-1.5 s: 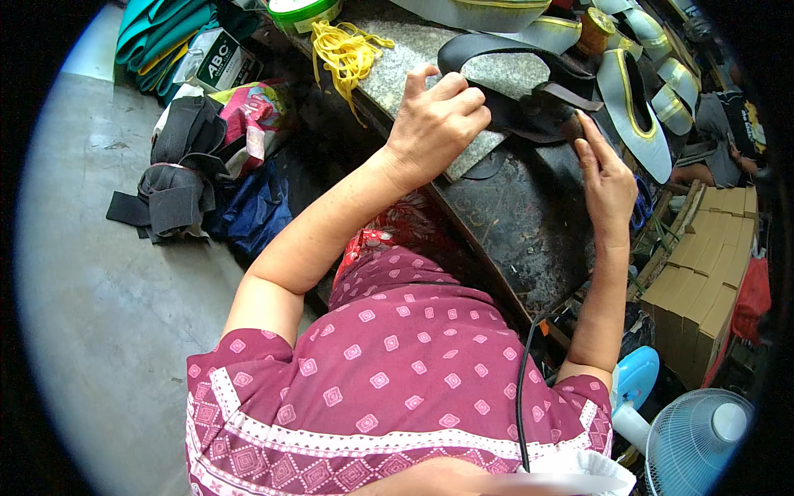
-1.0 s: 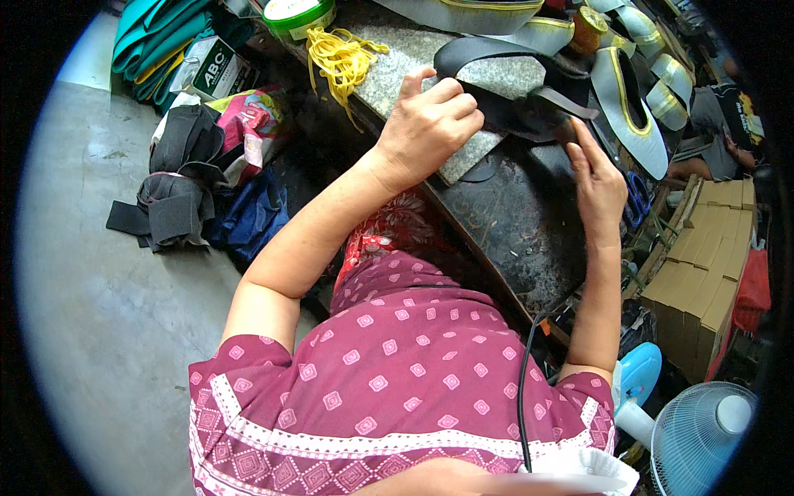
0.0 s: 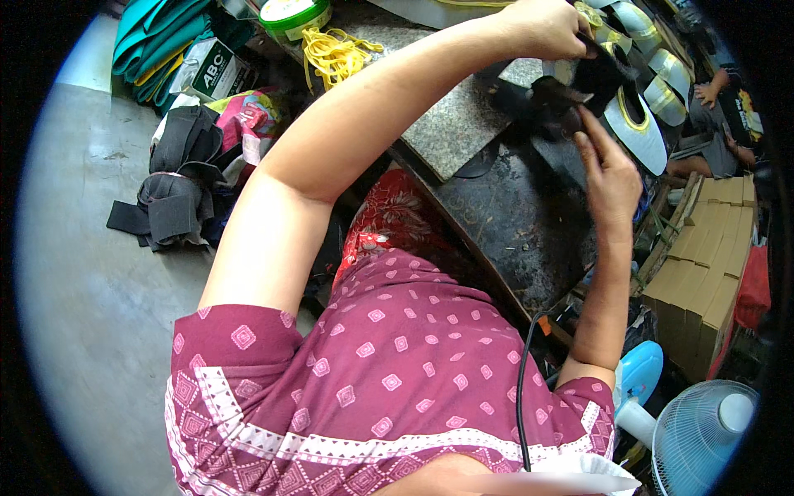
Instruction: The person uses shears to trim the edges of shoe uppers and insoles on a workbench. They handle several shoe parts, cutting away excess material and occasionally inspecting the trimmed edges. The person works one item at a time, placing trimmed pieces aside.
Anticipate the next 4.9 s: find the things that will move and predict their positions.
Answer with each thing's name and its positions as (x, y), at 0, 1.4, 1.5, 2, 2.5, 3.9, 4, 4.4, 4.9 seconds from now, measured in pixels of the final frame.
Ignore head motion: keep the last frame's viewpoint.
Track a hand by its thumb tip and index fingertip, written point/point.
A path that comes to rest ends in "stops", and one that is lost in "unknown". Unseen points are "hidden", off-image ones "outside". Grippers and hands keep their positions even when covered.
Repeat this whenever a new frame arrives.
wooden-handled hammer: (564, 109) (549, 71) (533, 94) (535, 94) (548, 109) (541, 116) stops
black shoe upper: (564, 77) (442, 51) (455, 50) (447, 56) (457, 76) (515, 64) (481, 73) stops
left hand: (586, 53)/(576, 40) (449, 94)/(439, 74) (455, 94)/(445, 75) (454, 96)/(448, 77) (436, 93)/(416, 66) (491, 118)/(477, 78) (498, 142)/(487, 85) (397, 149)/(358, 123) (485, 143)/(468, 104)
right hand: (578, 131)/(582, 106) (551, 105)/(558, 80) (546, 109)/(552, 86) (542, 118)/(547, 95) (556, 128)/(562, 103) (554, 145)/(558, 121) (551, 143)/(557, 119) (552, 143)/(558, 123) (555, 142)/(563, 124)

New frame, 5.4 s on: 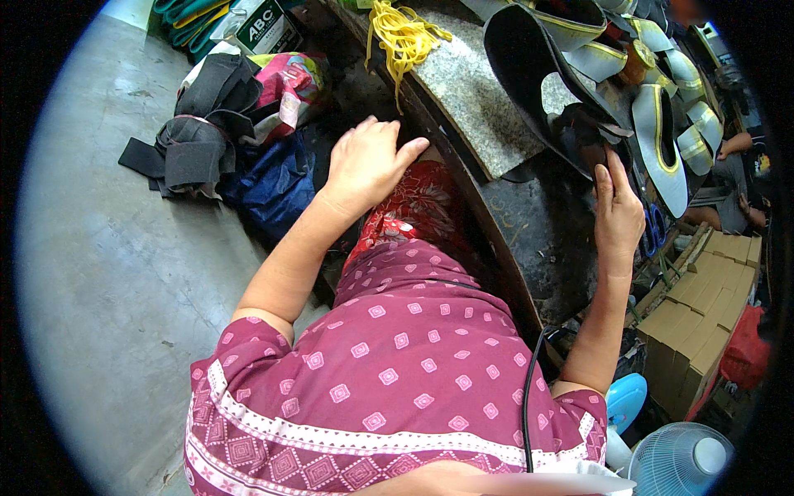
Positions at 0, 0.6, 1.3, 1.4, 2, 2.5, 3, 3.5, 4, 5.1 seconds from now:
wooden-handled hammer: (593, 140) (590, 142) (579, 129) (588, 129) (616, 126) (556, 132) (615, 131) (657, 139) (581, 135) (558, 122)
black shoe upper: (543, 84) (543, 84) (532, 100) (539, 98) (533, 96) (541, 100) (530, 108) (545, 117) (543, 121) (544, 111)
left hand: (428, 143)/(398, 109) (438, 107)/(438, 74) (514, 145)/(527, 136) (526, 147)/(536, 140) (508, 127)/(507, 99) (522, 78)/(521, 64) (505, 58)/(492, 46) (524, 63)/(515, 53) (509, 87)/(495, 74) (498, 123)/(502, 124)
right hand: (598, 166)/(606, 151) (593, 169)/(602, 154) (588, 154)/(594, 127) (599, 156)/(607, 128) (615, 161)/(625, 134) (575, 161)/(584, 133) (625, 168)/(636, 143) (649, 193)/(663, 168) (593, 167)/(605, 139) (568, 147)/(574, 118)

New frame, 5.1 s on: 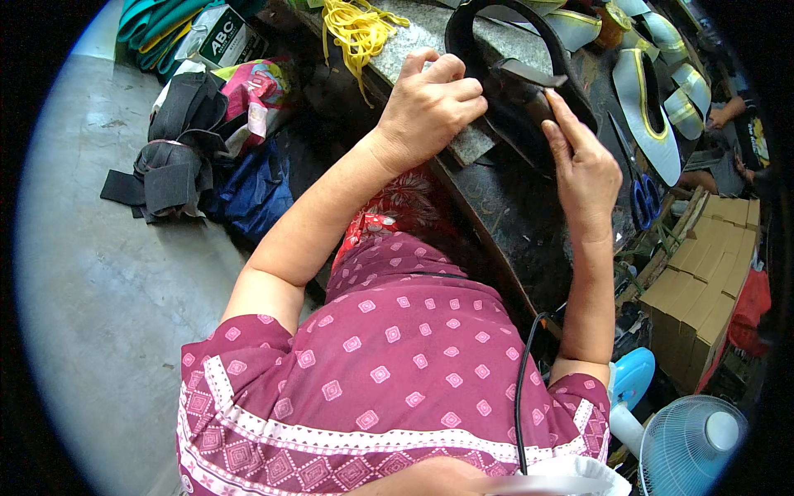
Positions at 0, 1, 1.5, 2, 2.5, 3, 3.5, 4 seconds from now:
wooden-handled hammer: (531, 97) (707, 137) (561, 76) (586, 82) (599, 78) (602, 96) (553, 84) (552, 83)
black shoe upper: (515, 87) (514, 81) (500, 87) (505, 91) (506, 90) (503, 92) (493, 90) (511, 107)
left hand: (468, 106)/(471, 106) (464, 53)/(449, 46) (487, 84)/(492, 53) (497, 90)/(490, 53) (508, 124)/(477, 45) (508, 133)/(480, 42) (517, 105)/(486, 40) (503, 133)/(471, 43)
right hand: (544, 122)/(549, 91) (700, 177)/(705, 155) (580, 109)/(584, 83) (602, 117)/(610, 89) (610, 121)/(618, 92) (590, 134)/(601, 103) (570, 113)/(574, 87) (581, 101)/(587, 75)

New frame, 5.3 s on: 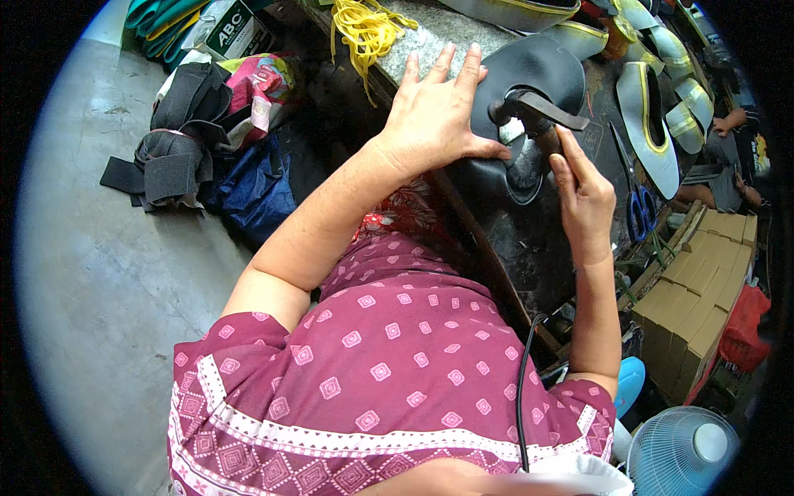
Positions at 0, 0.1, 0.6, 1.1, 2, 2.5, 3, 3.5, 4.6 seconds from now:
wooden-handled hammer: (538, 124) (541, 124) (563, 67) (560, 91) (547, 100) (527, 128) (569, 120) (531, 130) (594, 174)
black shoe upper: (521, 114) (521, 116) (518, 109) (521, 110) (486, 108) (481, 89) (476, 97) (481, 92) (380, 59)
left hand: (500, 155)/(482, 62) (499, 157)/(482, 64) (498, 145)/(482, 61) (513, 115)/(501, 73) (494, 118)/(464, 65) (486, 149)/(466, 67) (458, 152)/(459, 60) (464, 152)/(459, 58) (317, 11)/(352, 29)
right hand: (562, 150)/(570, 113) (562, 154)/(567, 122) (573, 96)/(580, 71) (571, 120)/(573, 98) (554, 130)/(561, 103) (560, 152)/(569, 119) (563, 160)/(575, 124) (542, 153)/(550, 122) (599, 196)/(641, 176)

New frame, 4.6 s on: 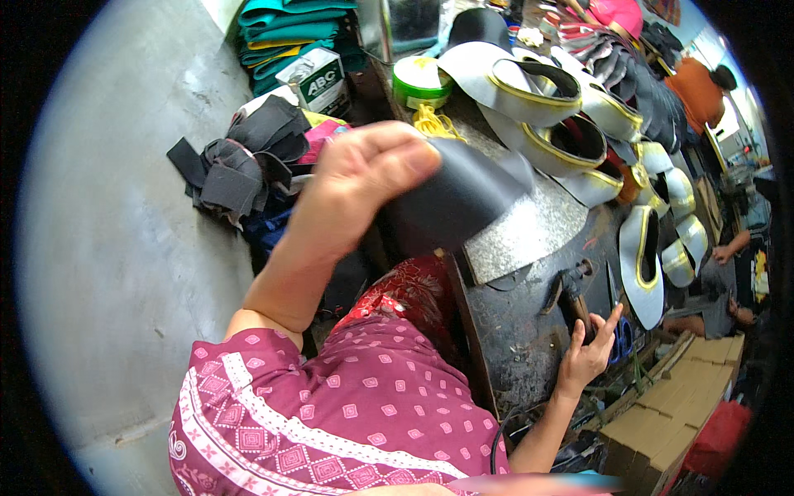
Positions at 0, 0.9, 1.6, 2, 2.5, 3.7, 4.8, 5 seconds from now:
black shoe upper: (453, 198) (448, 95) (499, 66) (494, 64) hidden hidden hidden hidden
silver shoe upper with gold trim: (546, 139) (546, 139) (537, 146) (539, 180) (540, 179) (671, 290) (563, 291) (562, 287)
silver shoe upper with gold trim: (509, 82) (538, 86) (584, 145) (587, 184) (587, 186) (625, 136) (562, 187) (562, 187)
left hand: (431, 155)/(441, 169) (434, 156)/(428, 123) (514, 58)/(516, 40) (517, 122)/(532, 106) (513, 103)/(530, 69) (572, 104)/(574, 84) (549, 335)/(551, 319) (545, 342)/(549, 318)
right hand: (581, 320)/(621, 305) (560, 115)/(555, 86) (595, 211)/(602, 170) (592, 250)/(601, 208) (591, 245)/(602, 205) (679, 354)/(689, 339) (572, 372)/(566, 323) (565, 352)/(567, 314)

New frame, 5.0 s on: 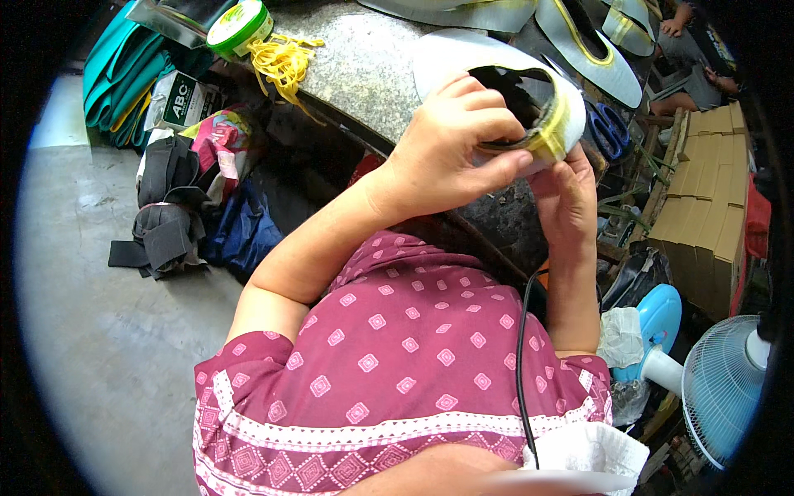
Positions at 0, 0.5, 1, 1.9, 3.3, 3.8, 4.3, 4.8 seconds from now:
wooden-handled hammer: (520, 97) (520, 97) (520, 97) (469, 48) (469, 56) (472, 56) (467, 56) (472, 51)
silver shoe upper with gold trim: (502, 97) (501, 86) (473, 98) (473, 122) (468, 127) (469, 129) (464, 128) (470, 131)
left hand: (527, 171)/(515, 140) (504, 160)/(496, 137) (417, 43)/(428, 50) (426, 69)/(419, 54) (429, 78)/(429, 65) (431, 79)/(428, 74) (425, 94)/(422, 79) (426, 92)/(422, 85)
right hand: (560, 171)/(539, 127) (520, 155)/(519, 134) (591, 115)/(584, 97) (507, 69)/(504, 40) (506, 77)/(505, 48) (514, 76)/(510, 44) (512, 77)/(508, 48) (522, 84)/(520, 47)

